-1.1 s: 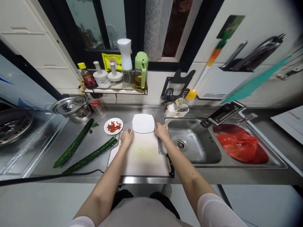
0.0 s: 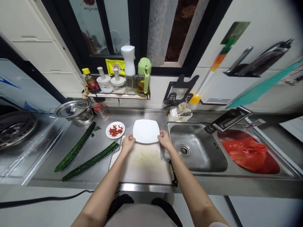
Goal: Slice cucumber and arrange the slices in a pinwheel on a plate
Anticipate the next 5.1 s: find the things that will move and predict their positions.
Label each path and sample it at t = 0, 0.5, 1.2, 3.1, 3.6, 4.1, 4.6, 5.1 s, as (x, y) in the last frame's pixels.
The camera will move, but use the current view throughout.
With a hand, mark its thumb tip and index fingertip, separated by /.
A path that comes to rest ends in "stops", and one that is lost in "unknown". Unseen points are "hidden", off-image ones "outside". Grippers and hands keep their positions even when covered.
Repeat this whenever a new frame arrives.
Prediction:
white square plate: (146, 131) (143, 152) stops
left hand: (134, 138)/(133, 135) (129, 162)/(128, 158) (131, 165)/(130, 161) (132, 165)/(129, 161) (132, 165)/(129, 161) (133, 163)/(130, 160) (118, 165)/(117, 162) (117, 167)/(116, 166)
right hand: (159, 136)/(158, 133) (158, 158)/(157, 153) unknown

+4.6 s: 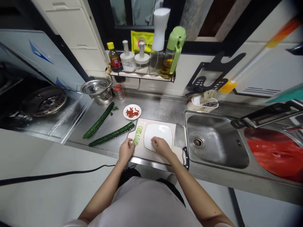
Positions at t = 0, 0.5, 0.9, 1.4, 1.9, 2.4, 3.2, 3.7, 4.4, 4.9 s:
thin cucumber slice: (135, 143) (135, 143) (135, 144) (136, 143) (148, 141) (157, 139) (159, 137) (159, 137) (159, 129) (158, 129)
left hand: (134, 144)/(133, 141) (133, 145)/(132, 144) (133, 146)/(132, 143) (135, 145)/(134, 143) (149, 143)/(146, 140) unknown
right hand: (154, 142)/(151, 142) (146, 144)/(144, 145) (147, 144)/(145, 145) (149, 145)/(147, 146) (150, 142)/(149, 142) (159, 140)/(157, 140) (160, 139)/(159, 141) (160, 138)/(159, 140) (161, 131)/(160, 132) (160, 134)/(159, 133)

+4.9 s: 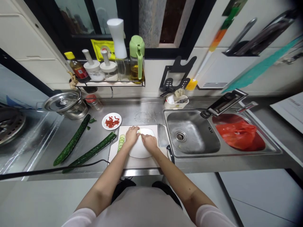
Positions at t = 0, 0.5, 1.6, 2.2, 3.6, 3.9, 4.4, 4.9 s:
left hand: (139, 133)/(140, 129) (139, 132)/(140, 129) (140, 131)/(140, 128) (139, 131)/(140, 129) (134, 138)/(134, 135) (129, 143)/(129, 140) (120, 154)/(121, 152) (118, 154)/(115, 154)
right hand: (142, 137)/(142, 136) (143, 138)/(142, 135) (142, 136)/(142, 135) (142, 137)/(142, 135) (147, 140)/(146, 138) (150, 145)/(149, 143) (140, 158)/(139, 158) (147, 154)/(146, 152)

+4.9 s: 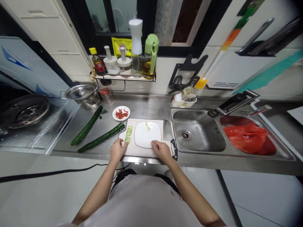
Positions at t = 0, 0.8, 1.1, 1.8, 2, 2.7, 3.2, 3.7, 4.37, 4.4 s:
thin cucumber slice: (127, 141) (128, 139) (134, 136) (141, 131) (143, 128) (144, 123) (145, 126) (145, 128) (147, 131) (147, 131)
left hand: (126, 142)/(123, 142) (128, 140)/(126, 139) (133, 135)/(131, 133) (137, 128)/(137, 131) (138, 124)/(143, 133) (146, 126)/(144, 128) (146, 127)/(143, 127) (145, 126)/(144, 127) (148, 130)/(145, 129) (148, 130)/(145, 129)
right hand: (153, 144)/(151, 143) (156, 142)/(154, 142) (153, 139)/(151, 140) (144, 128)/(144, 130) (146, 126)/(146, 127) (147, 126)/(146, 127) (146, 126)/(147, 128) (146, 129)/(146, 130) (148, 132)/(148, 132) (148, 131)/(149, 132)

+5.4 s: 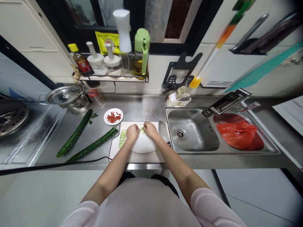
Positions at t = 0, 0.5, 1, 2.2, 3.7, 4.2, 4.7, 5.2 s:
left hand: (138, 129)/(138, 129) (140, 128)/(140, 129) (140, 128)/(140, 127) (140, 128)/(139, 126) (140, 128)/(138, 126) (139, 129)/(139, 127) (133, 135)/(133, 134) (117, 148)/(117, 147)
right hand: (144, 127)/(144, 126) (144, 127)/(144, 126) (146, 127)/(147, 126) (147, 127)/(149, 127) (146, 133)/(145, 129) (148, 133)/(147, 131) (148, 138)/(147, 135) (157, 144)/(156, 140)

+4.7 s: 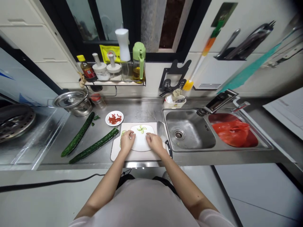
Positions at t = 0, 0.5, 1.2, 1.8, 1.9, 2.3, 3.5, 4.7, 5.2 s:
thin cucumber slice: hidden (122, 146) (122, 146) (122, 145) (122, 145) (122, 144) (138, 135) (139, 128) (140, 129)
left hand: (133, 134)/(133, 133) (118, 146)/(118, 146) (121, 147)/(119, 146) (121, 147)/(119, 145) (121, 147)/(120, 145) (123, 144)/(121, 144) (134, 134)/(136, 141) (140, 132)/(139, 133) (142, 132)/(141, 132)
right hand: (147, 136)/(146, 134) (156, 141)/(155, 139) (156, 142)/(155, 140) (155, 142)/(153, 140) (155, 142)/(153, 139) (153, 140)/(151, 139) (140, 134)/(139, 135) (142, 133)/(141, 134) (144, 132)/(143, 135)

